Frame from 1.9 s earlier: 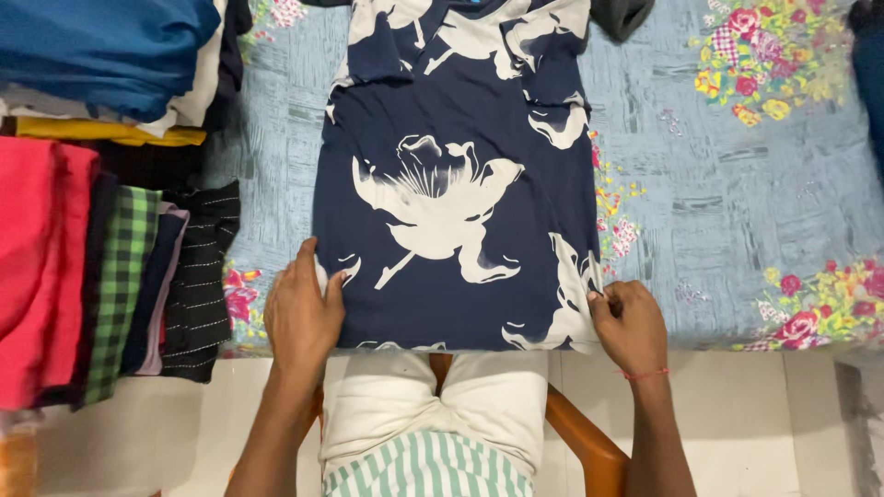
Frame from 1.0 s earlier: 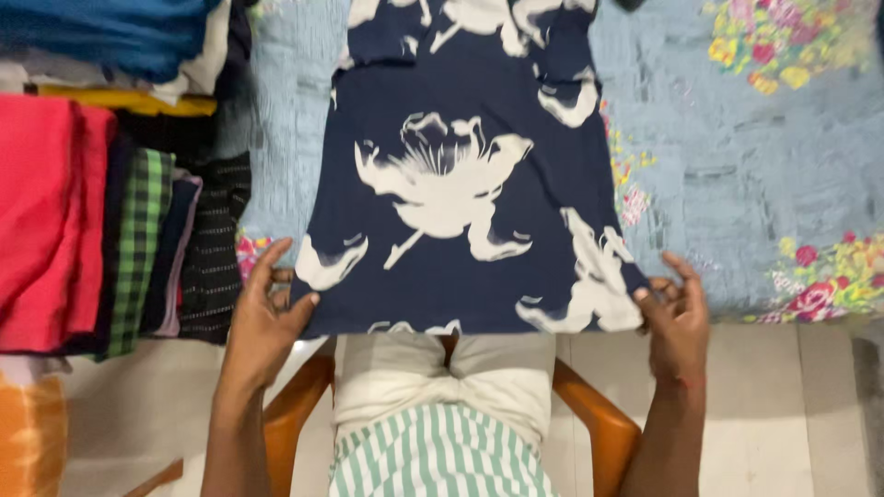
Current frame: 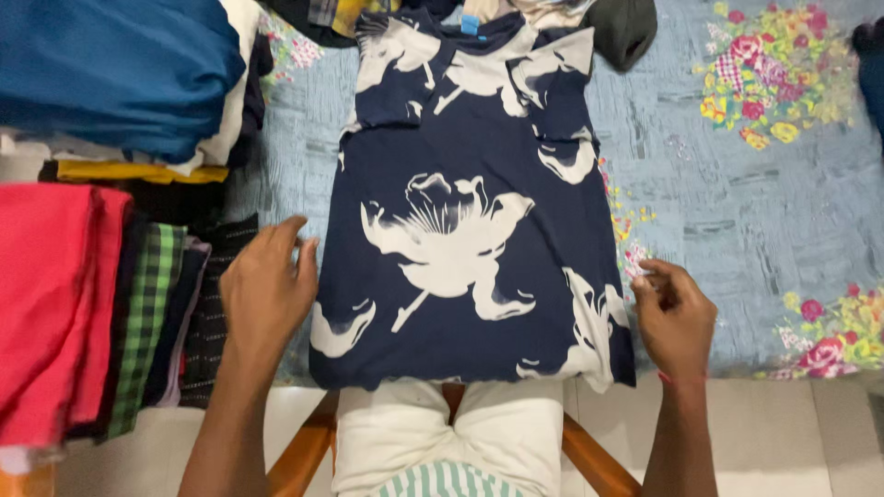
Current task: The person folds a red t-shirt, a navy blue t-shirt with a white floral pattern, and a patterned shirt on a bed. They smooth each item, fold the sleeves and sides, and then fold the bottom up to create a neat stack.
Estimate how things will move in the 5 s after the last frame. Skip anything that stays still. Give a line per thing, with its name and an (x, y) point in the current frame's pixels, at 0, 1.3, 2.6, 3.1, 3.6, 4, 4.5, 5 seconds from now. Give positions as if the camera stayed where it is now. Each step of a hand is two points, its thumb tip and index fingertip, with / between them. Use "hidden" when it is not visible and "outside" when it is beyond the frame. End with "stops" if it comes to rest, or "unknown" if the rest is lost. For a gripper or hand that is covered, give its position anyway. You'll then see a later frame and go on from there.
navy t-shirt with white floral print: (470, 204) (464, 186) (459, 229) (464, 216) (461, 212) (471, 145) (475, 133) (472, 121)
left hand: (311, 243)/(300, 220) (349, 258)/(329, 224) (296, 362)/(303, 337) (294, 372)/(314, 353) (291, 333)/(286, 322) (297, 127)/(295, 129) (338, 91)/(331, 92) (342, 180)/(301, 137)
right hand: (638, 280)/(643, 264) (591, 275)/(607, 243) (637, 370)/(641, 358) (643, 384)/(645, 350) (649, 338)/(665, 325) (680, 150)/(690, 144) (623, 146)/(632, 143) (607, 200)/(631, 182)

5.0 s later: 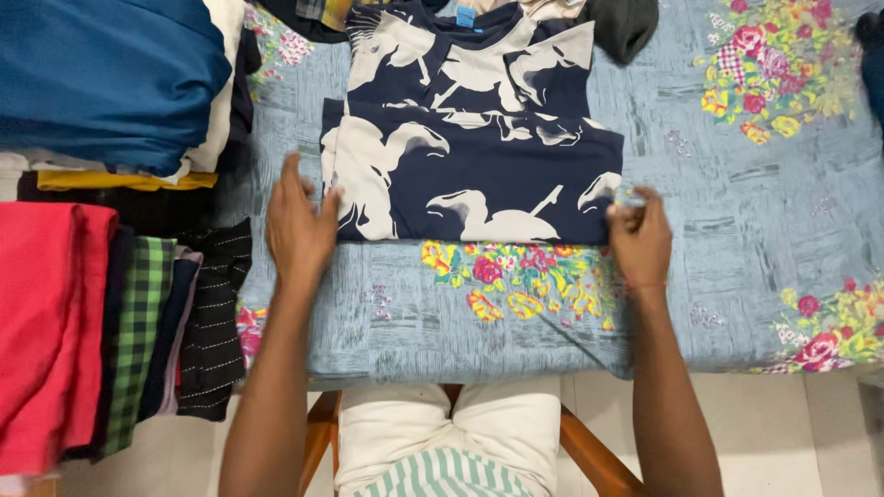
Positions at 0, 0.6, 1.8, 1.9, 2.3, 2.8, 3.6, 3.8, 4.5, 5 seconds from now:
navy t-shirt with white floral print: (472, 131) (466, 135) (479, 152) (481, 158) (471, 163) (477, 152) (473, 196) (472, 195) (472, 194) (469, 203)
left hand: (339, 195)/(295, 152) (350, 227)/(320, 197) (362, 53)/(338, 25) (372, 49)/(343, 29) (368, 40)/(355, 34) (346, 125)/(349, 112) (315, 254)/(339, 225) (390, 270)/(394, 238) (380, 174)/(378, 157) (365, 136)/(358, 136)
right hand: (612, 207)/(636, 189) (588, 233)/(613, 218) (588, 70)/(598, 54) (578, 63)/(598, 44) (566, 69)/(587, 55) (623, 136)/(629, 125) (630, 238)/(628, 222) (578, 255)/(575, 235) (581, 174)/(572, 164) (568, 150)/(571, 145)

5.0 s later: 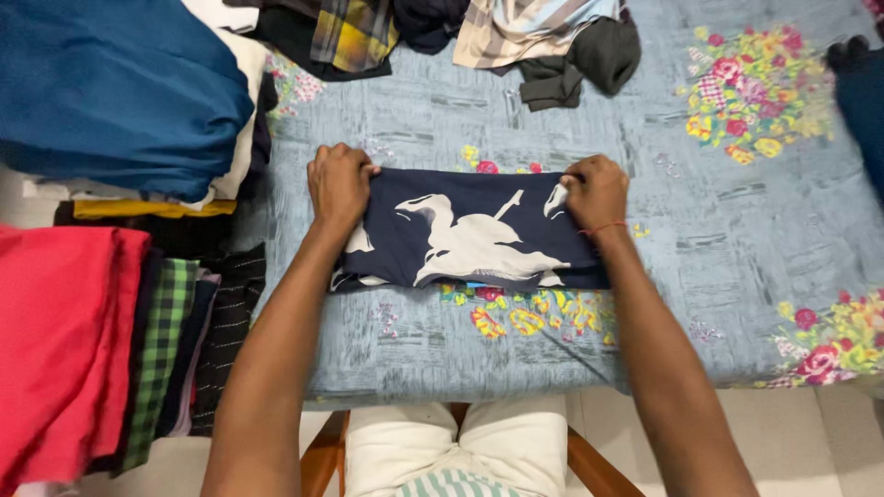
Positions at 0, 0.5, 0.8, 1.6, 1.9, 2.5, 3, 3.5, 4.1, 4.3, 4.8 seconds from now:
navy t-shirt with white floral print: (472, 228) (474, 218) (471, 218) (465, 220) (466, 216) (460, 220) (442, 218) (400, 224) (393, 219) (384, 218) (378, 225)
left hand: (375, 165)/(368, 164) (457, 220)/(443, 178) (420, 238)/(396, 187) (397, 188)/(372, 147) (431, 183)/(398, 131) (507, 263)/(507, 202) (455, 306)/(449, 277) (430, 321)/(435, 304) (359, 285)/(365, 258) (345, 288)/(351, 262) (335, 298)/(335, 272)
right hand: (568, 178)/(571, 174) (463, 218)/(466, 175) (567, 215)/(596, 175) (551, 194)/(581, 159) (611, 196)/(645, 177) (585, 212)/(604, 214) (518, 156)/(537, 154) (207, 442)/(220, 416) (388, 173)/(368, 151) (380, 149)/(364, 137) (393, 142)/(384, 122)

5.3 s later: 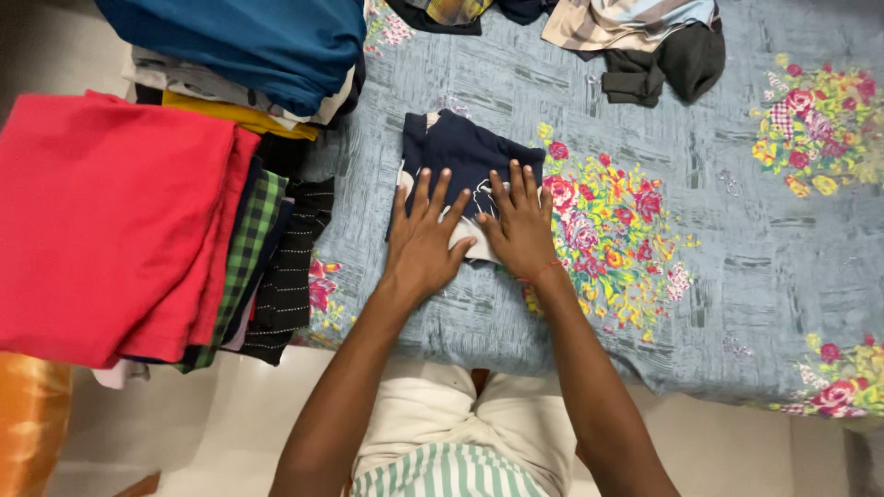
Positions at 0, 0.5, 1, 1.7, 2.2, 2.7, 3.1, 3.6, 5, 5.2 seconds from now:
navy t-shirt with white floral print: (470, 186) (477, 189) (478, 187) (476, 193) (483, 194) (475, 200) (472, 194) (471, 194) (474, 205) (467, 194)
left hand: (473, 243)/(465, 192) (460, 141)/(442, 105) (441, 119)/(430, 102) (425, 225)/(404, 201) (476, 191)/(467, 156) (507, 203)/(501, 148) (486, 189)/(483, 145) (481, 201)/(471, 146) (437, 196)/(426, 177) (408, 194)/(397, 170)
right hand: (481, 216)/(493, 173) (542, 158)/(553, 161) (551, 151)/(555, 163) (535, 245)/(536, 254) (563, 196)/(566, 192) (512, 175)/(530, 137) (481, 194)/(495, 148) (495, 195)/(529, 159) (542, 240)/(536, 226) (541, 217)/(537, 198)

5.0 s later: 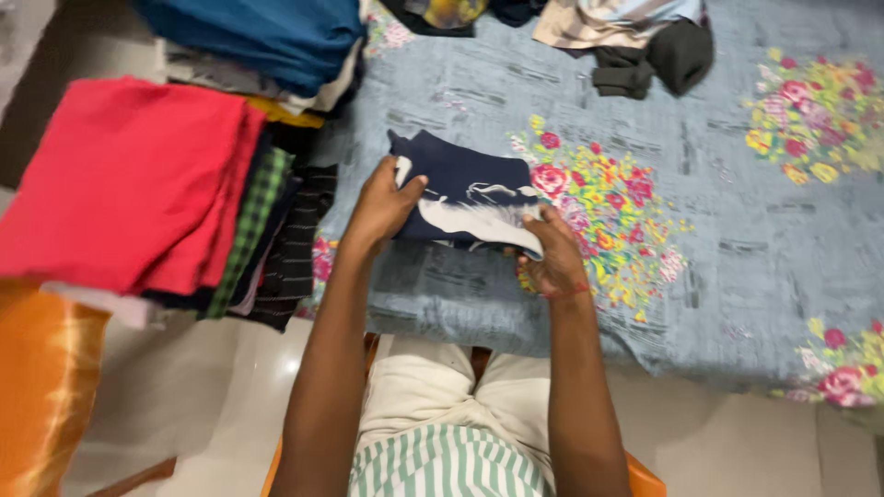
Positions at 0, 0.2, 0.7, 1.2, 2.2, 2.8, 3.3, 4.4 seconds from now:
navy t-shirt with white floral print: (467, 193) (458, 179) (91, 153) (152, 195) (154, 208) stops
beige and blue triangle-patterned cloth: (615, 21) (615, 21) (615, 21) (615, 21) (615, 21) (615, 21) (615, 21) (550, 106)
left hand: (426, 177)/(416, 162) (396, 169)/(387, 150) outside (126, 301)/outside (464, 256)/(466, 211) (517, 173)/(518, 152) (515, 161)/(517, 141) (512, 160)/(501, 120)
right hand: (527, 217)/(522, 205) (520, 188)/(517, 173) (178, 37)/(181, 36) (156, 101)/(142, 61) (522, 210)/(522, 197) (523, 207)/(520, 197) (571, 67)/(592, 35) (535, 226)/(520, 221)

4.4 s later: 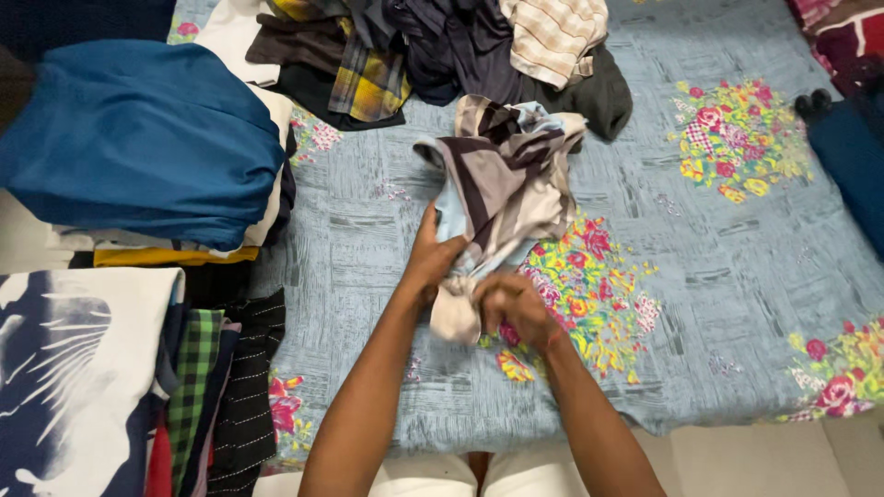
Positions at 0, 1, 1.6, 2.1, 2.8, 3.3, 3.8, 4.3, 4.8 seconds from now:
beige and blue triangle-patterned cloth: (500, 200) (481, 240) (473, 243) (492, 254) (541, 351) (540, 255) (553, 91) (529, 260) (523, 271)
left hand: (463, 234)/(444, 194) (409, 216)/(415, 196) (401, 229)/(386, 184) (512, 299)/(526, 283) (594, 460)/(592, 411) (445, 177)/(467, 162) (308, 122)/(332, 116) (354, 358)/(368, 347) (324, 371)/(337, 354)
right hand: (502, 301)/(486, 297) (595, 251)/(562, 224) (569, 291)/(556, 230) (526, 386)/(519, 315) (644, 382)/(646, 357) (725, 236)/(714, 220) (863, 179)/(864, 161) (704, 355)/(693, 333) (720, 364)/(708, 356)

